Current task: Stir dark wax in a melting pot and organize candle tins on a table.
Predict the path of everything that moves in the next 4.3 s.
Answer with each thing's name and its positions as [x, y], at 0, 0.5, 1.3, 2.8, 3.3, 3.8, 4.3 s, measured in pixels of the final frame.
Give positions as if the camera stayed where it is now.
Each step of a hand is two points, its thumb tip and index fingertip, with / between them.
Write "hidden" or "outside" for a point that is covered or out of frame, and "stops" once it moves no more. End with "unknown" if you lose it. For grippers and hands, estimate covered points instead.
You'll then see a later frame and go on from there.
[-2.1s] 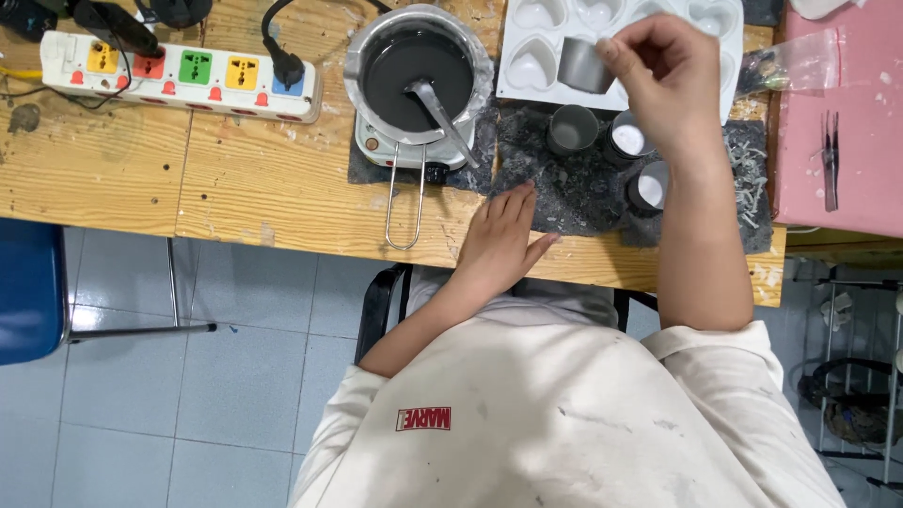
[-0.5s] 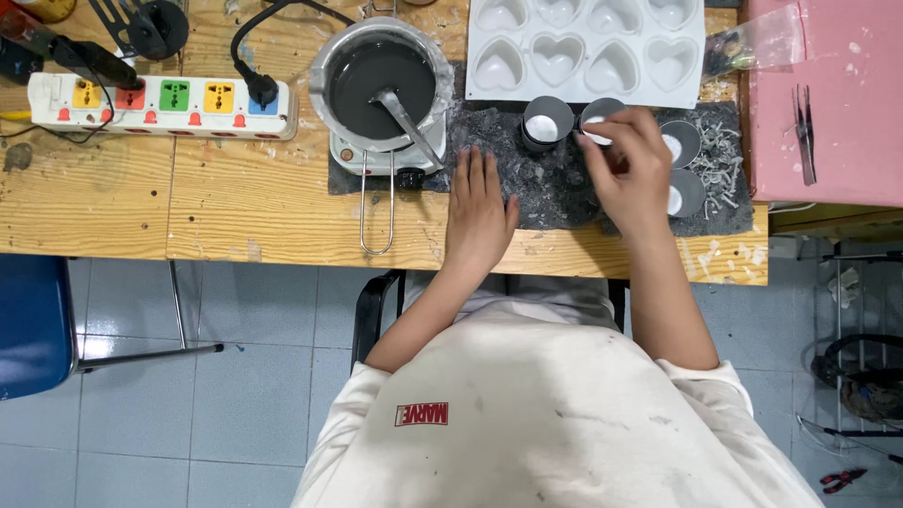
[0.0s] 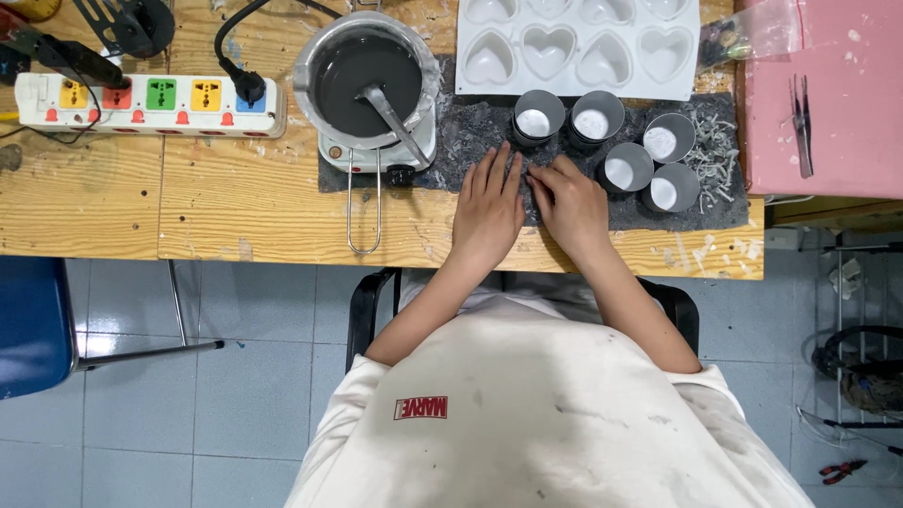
left hand: [519, 198]/[515, 155] [519, 197]/[516, 155] [533, 184]/[531, 161] [378, 90]/[374, 74] [541, 195]/[542, 164] [545, 217]/[542, 198] [549, 231]/[541, 225]
right hand: [529, 181]/[530, 170] [532, 171]/[534, 163] [548, 184]/[549, 164] [560, 184]/[558, 176] [539, 227]/[540, 213] [562, 205]/[568, 200] [578, 132]/[574, 121]

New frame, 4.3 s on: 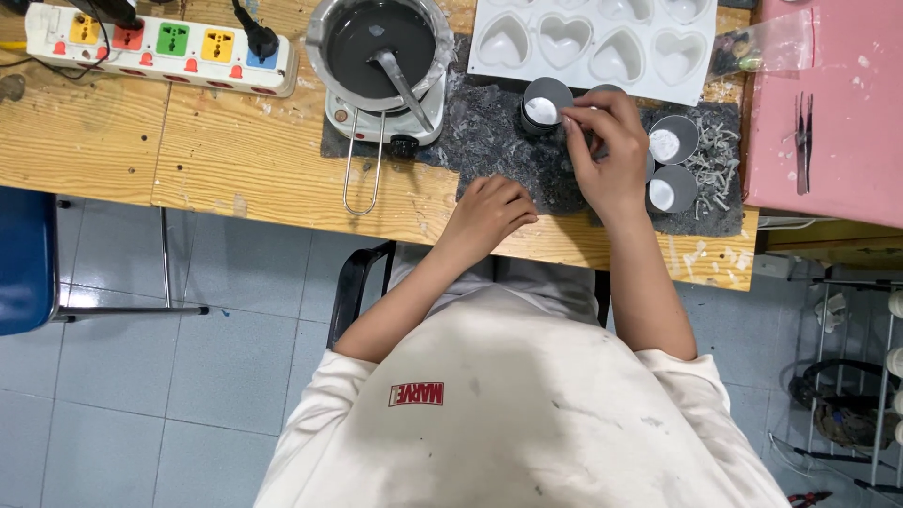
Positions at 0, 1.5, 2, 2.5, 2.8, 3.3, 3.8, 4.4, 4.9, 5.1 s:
small gray metal candle tin: [625, 167] [625, 167] [625, 167] [625, 167] [625, 167] [625, 167] [623, 154] [622, 156] [621, 146] [619, 146]
left hand: [535, 222]/[528, 216] [492, 217]/[496, 204] [506, 193]/[480, 151] [498, 201]/[473, 164] [498, 201]/[474, 164] [532, 198]/[535, 160] [616, 190]/[616, 163] [608, 187]/[608, 144] [601, 188]/[607, 126] [602, 186]/[606, 125]
right hand: [568, 122]/[565, 111] [542, 187]/[549, 184] [488, 133]/[488, 118] [460, 138]/[466, 131] [465, 77]/[469, 72] [494, 122]/[496, 98] [643, 196]/[672, 183] [623, 187]/[650, 167] [615, 161]/[621, 159] [619, 155]/[622, 155]

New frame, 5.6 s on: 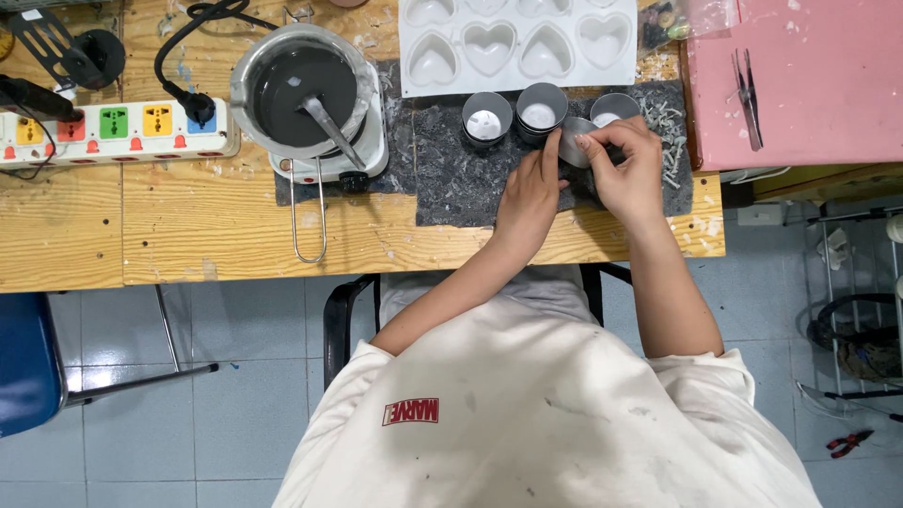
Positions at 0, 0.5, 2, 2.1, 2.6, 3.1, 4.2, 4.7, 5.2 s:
small gray metal candle tin: [576, 141] [579, 141] [575, 137] [544, 163] [481, 162] stops
small gray metal candle tin: [623, 176] [623, 176] [623, 176] [623, 176] [623, 176] [624, 162] [660, 148] [744, 132] [648, 163]
left hand: [564, 183]/[554, 131] [557, 192]/[557, 158] [568, 215]/[557, 162] [541, 225]/[533, 172] [498, 221]/[493, 208] [585, 190]/[587, 167] [569, 190]/[599, 148] [580, 191]/[596, 155] [606, 226]/[616, 179]
right hand: [580, 142]/[586, 141] [581, 147]/[589, 147] [586, 157]/[589, 149] [541, 190]/[541, 178] [534, 180]/[548, 164] [605, 175]/[616, 178] [671, 144]/[663, 161] [764, 142]/[750, 156] [648, 171]/[650, 175]

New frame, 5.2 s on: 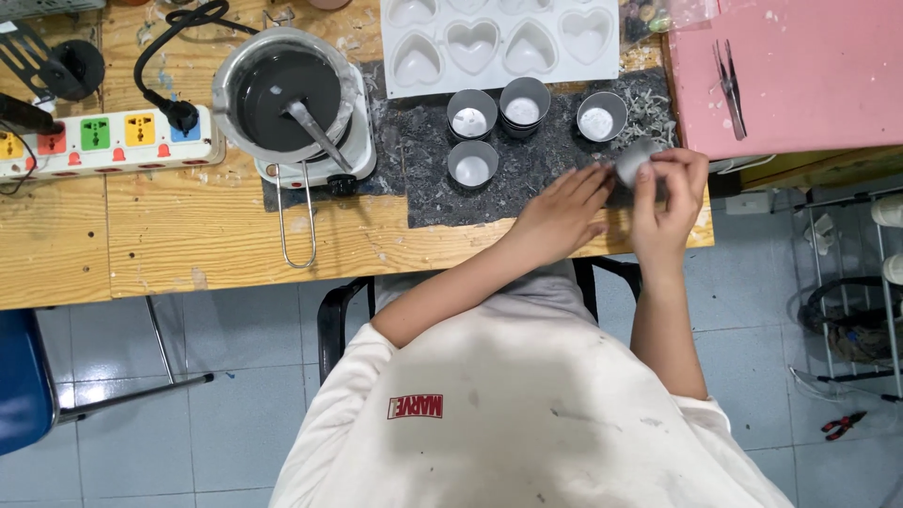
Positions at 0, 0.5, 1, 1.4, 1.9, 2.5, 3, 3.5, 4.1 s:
small gray metal candle tin: [639, 162] [527, 166] [526, 157] [526, 157] [526, 157] [526, 157] [526, 157] [526, 157] hidden
small gray metal candle tin: [601, 117] [601, 117] [603, 117] [599, 110] [602, 107] [660, 65] [635, 117] [599, 137] [532, 165]
left hand: [600, 226]/[608, 179] [541, 258]/[548, 222] [599, 211]/[596, 168] [614, 205]/[584, 153] [616, 198]/[584, 152] [619, 200]/[587, 157] [634, 191]/[598, 129] [557, 206]/[557, 168] [523, 196]/[518, 167]
right hand: [640, 171]/[642, 175] [525, 197]/[534, 181] [588, 148]/[595, 136] [586, 134]/[594, 129] [592, 127]/[599, 125] [680, 67]/[682, 75] [652, 125]/[654, 128] [634, 144]/[621, 148] [558, 181]/[545, 183]

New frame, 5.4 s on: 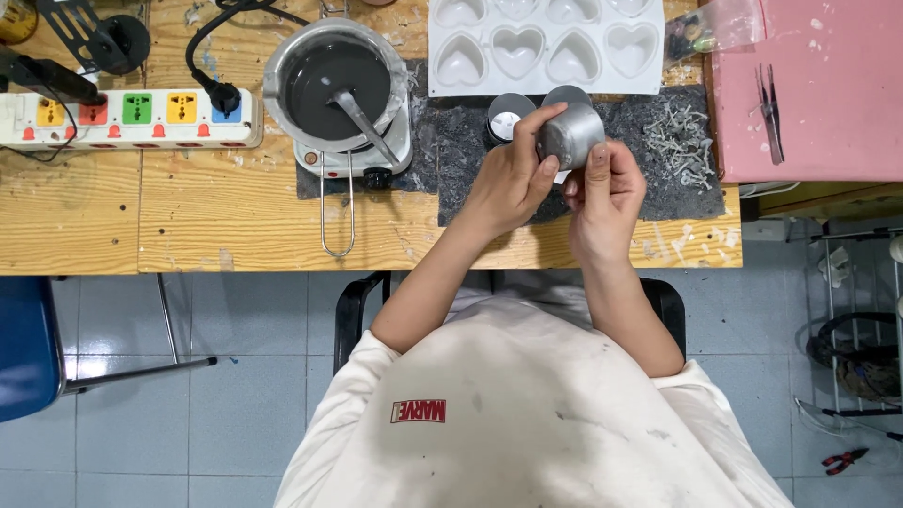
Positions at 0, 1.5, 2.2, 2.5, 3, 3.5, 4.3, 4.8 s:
small gray metal candle tin: [570, 135] [557, 138] [526, 140] [521, 140] [494, 177] [485, 172] [485, 165] [486, 163]
metal spoon: [365, 126] [365, 126] [365, 126] [365, 126] [365, 126] [349, 92] [353, 67] [366, 74]
left hand: [556, 157]/[551, 105] [545, 157]/[538, 102] [503, 169]/[504, 148] [493, 184]/[499, 153] [482, 200]/[490, 170] [484, 181]/[486, 159] stops
right hand: [602, 150]/[582, 156] [594, 153]/[571, 161] [520, 171]/[521, 160] [520, 173]/[517, 162] [457, 188]/[450, 136] [361, 88]/[358, 87] [363, 53]/[361, 58] [399, 25]/[393, 33]

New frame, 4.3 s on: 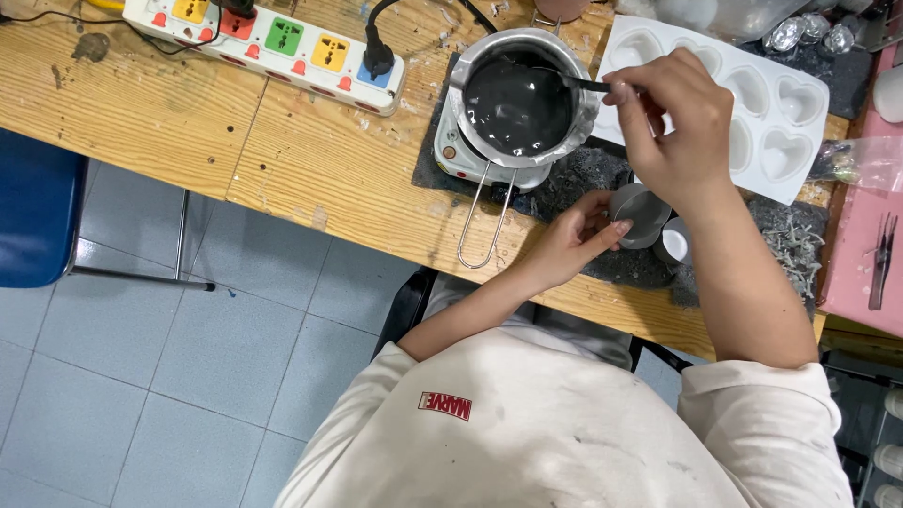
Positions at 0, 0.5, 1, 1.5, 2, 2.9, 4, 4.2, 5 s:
small gray metal candle tin: [638, 216] [639, 214] [636, 214] [637, 214] [627, 196] [666, 233] [637, 236] stops
metal spoon: [581, 83] [570, 89] [592, 102] [566, 116] [592, 118] [598, 127] [578, 115] [589, 115] [596, 122]
steel melting pot with wire handle: [522, 99] [522, 99] [522, 99] [522, 99] [522, 99] [522, 99] [528, 113] [529, 116] [535, 125]
left hand: [625, 230]/[627, 206] [624, 229]/[623, 203] [626, 230]/[623, 202] [626, 228]/[624, 201] [610, 213]/[612, 182] [610, 250]/[620, 231] [504, 236]/[526, 227] [506, 241]/[526, 230] [511, 249]/[530, 237]
right hand: [624, 82]/[615, 84] [653, 63]/[638, 67] [622, 104]/[614, 105] [649, 93]/[628, 97] [626, 125]/[626, 96] [682, 222]/[688, 214] [627, 128]/[619, 122] [610, 126]/[609, 120] [623, 149]/[623, 146]

